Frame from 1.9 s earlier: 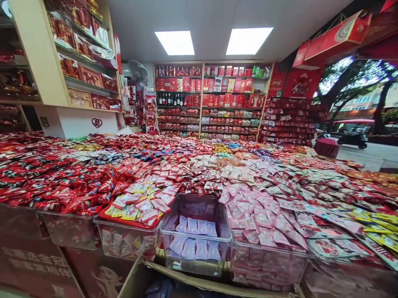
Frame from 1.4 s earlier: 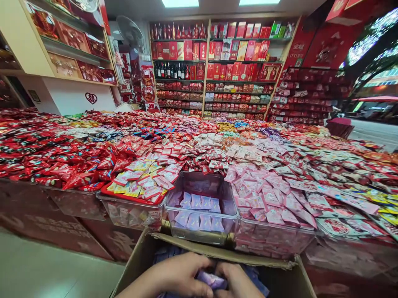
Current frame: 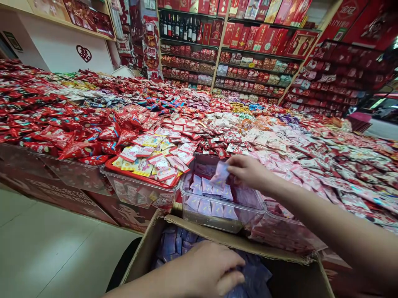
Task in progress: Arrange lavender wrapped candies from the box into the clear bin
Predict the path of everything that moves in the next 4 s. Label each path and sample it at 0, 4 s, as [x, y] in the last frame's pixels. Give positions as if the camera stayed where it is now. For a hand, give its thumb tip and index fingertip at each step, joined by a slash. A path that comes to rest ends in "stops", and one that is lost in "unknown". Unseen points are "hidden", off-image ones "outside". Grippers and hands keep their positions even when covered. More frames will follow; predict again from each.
left hand: [243, 279]/[248, 271] [246, 261]/[252, 249]
right hand: [229, 173]/[227, 175] [250, 261]/[245, 256]

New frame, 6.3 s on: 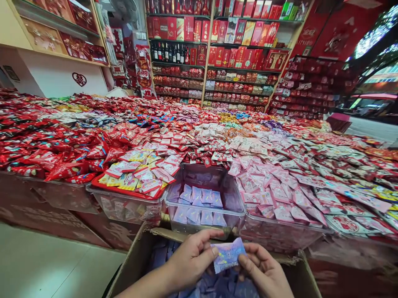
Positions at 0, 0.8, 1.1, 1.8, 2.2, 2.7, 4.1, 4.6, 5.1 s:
lavender wrapped candy: [228, 255] [229, 260] [232, 253] [217, 259] [227, 204] hidden hidden hidden hidden
left hand: [222, 250]/[224, 237] [223, 249]/[228, 258] [219, 239]/[225, 241] [217, 256]/[222, 236] [213, 235]/[220, 242] [219, 256]/[226, 254] [202, 295]/[214, 275] outside outside/[232, 285]
right hand: [241, 256]/[237, 252] [241, 258]/[240, 260] [245, 261]/[244, 259] unknown

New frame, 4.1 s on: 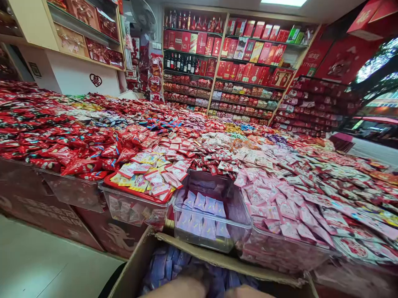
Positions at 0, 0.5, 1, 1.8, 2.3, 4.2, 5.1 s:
lavender wrapped candy: hidden hidden [235, 297] [238, 285] [235, 271] hidden hidden
lavender wrapped candy: hidden hidden [220, 294] [221, 277] [217, 272] [222, 288] outside
left hand: outside/[215, 288] outside outside [239, 280]/[232, 284] [235, 268]/[234, 281] [227, 269]/[233, 277] unknown

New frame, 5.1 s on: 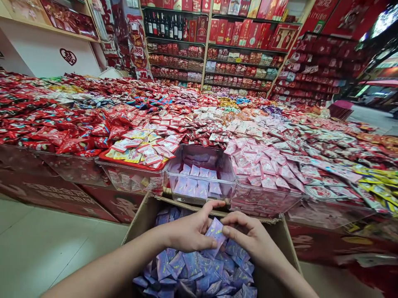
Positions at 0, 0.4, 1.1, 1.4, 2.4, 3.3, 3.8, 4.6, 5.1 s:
lavender wrapped candy: hidden hidden hidden hidden hidden hidden hidden [225, 209] [215, 221]
right hand: [224, 228]/[222, 226] [219, 229]/[220, 229] [180, 196]/[183, 188] [174, 198]/[178, 193] [177, 200]/[177, 196] [179, 180]/[178, 185] unknown

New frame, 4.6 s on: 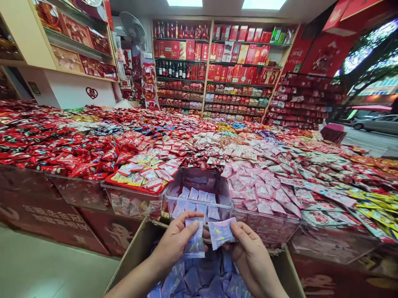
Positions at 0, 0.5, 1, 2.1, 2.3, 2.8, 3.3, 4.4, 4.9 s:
lavender wrapped candy: [222, 233] [213, 247] [204, 185] hidden hidden hidden hidden hidden hidden
lavender wrapped candy: [194, 237] hidden hidden [197, 280] [196, 265] [194, 232] [203, 191] hidden hidden
lavender wrapped candy: hidden hidden hidden hidden hidden [191, 266] [200, 277] [197, 272] [199, 274]
left hand: [201, 219]/[204, 218] [208, 263]/[210, 267] outside/[216, 296] [209, 283]/[210, 281] [205, 276]/[207, 271] [194, 245]/[203, 244] [203, 260]/[210, 264] [205, 266]/[211, 272] [205, 268]/[212, 272]
right hand: [232, 222]/[229, 230] [222, 239]/[221, 237] [209, 193]/[207, 189] [200, 226]/[201, 221] [203, 206]/[205, 205] [196, 236]/[202, 231] [209, 196]/[211, 195] [197, 227]/[197, 224] [194, 226]/[191, 225]

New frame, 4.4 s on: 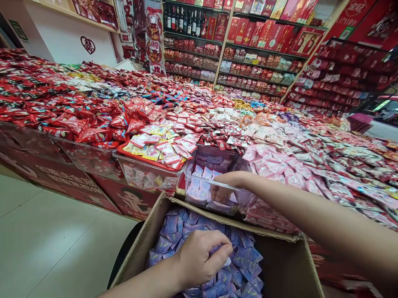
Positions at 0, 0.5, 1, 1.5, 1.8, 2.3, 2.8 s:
lavender wrapped candy: [219, 252] [221, 255] [222, 258] [220, 254] [218, 242] [211, 220] [226, 222]
left hand: [229, 249]/[233, 254] [229, 250]/[234, 254] [229, 251]/[233, 256] [216, 243]/[230, 242] [215, 231]/[218, 213] [208, 211]/[203, 198] [224, 227]/[223, 220]
right hand: [215, 208]/[212, 204] [212, 207]/[206, 205] [210, 205]/[204, 202] [202, 201]/[198, 197] [204, 197]/[204, 194] [219, 195]/[218, 192] [229, 225]/[236, 214]

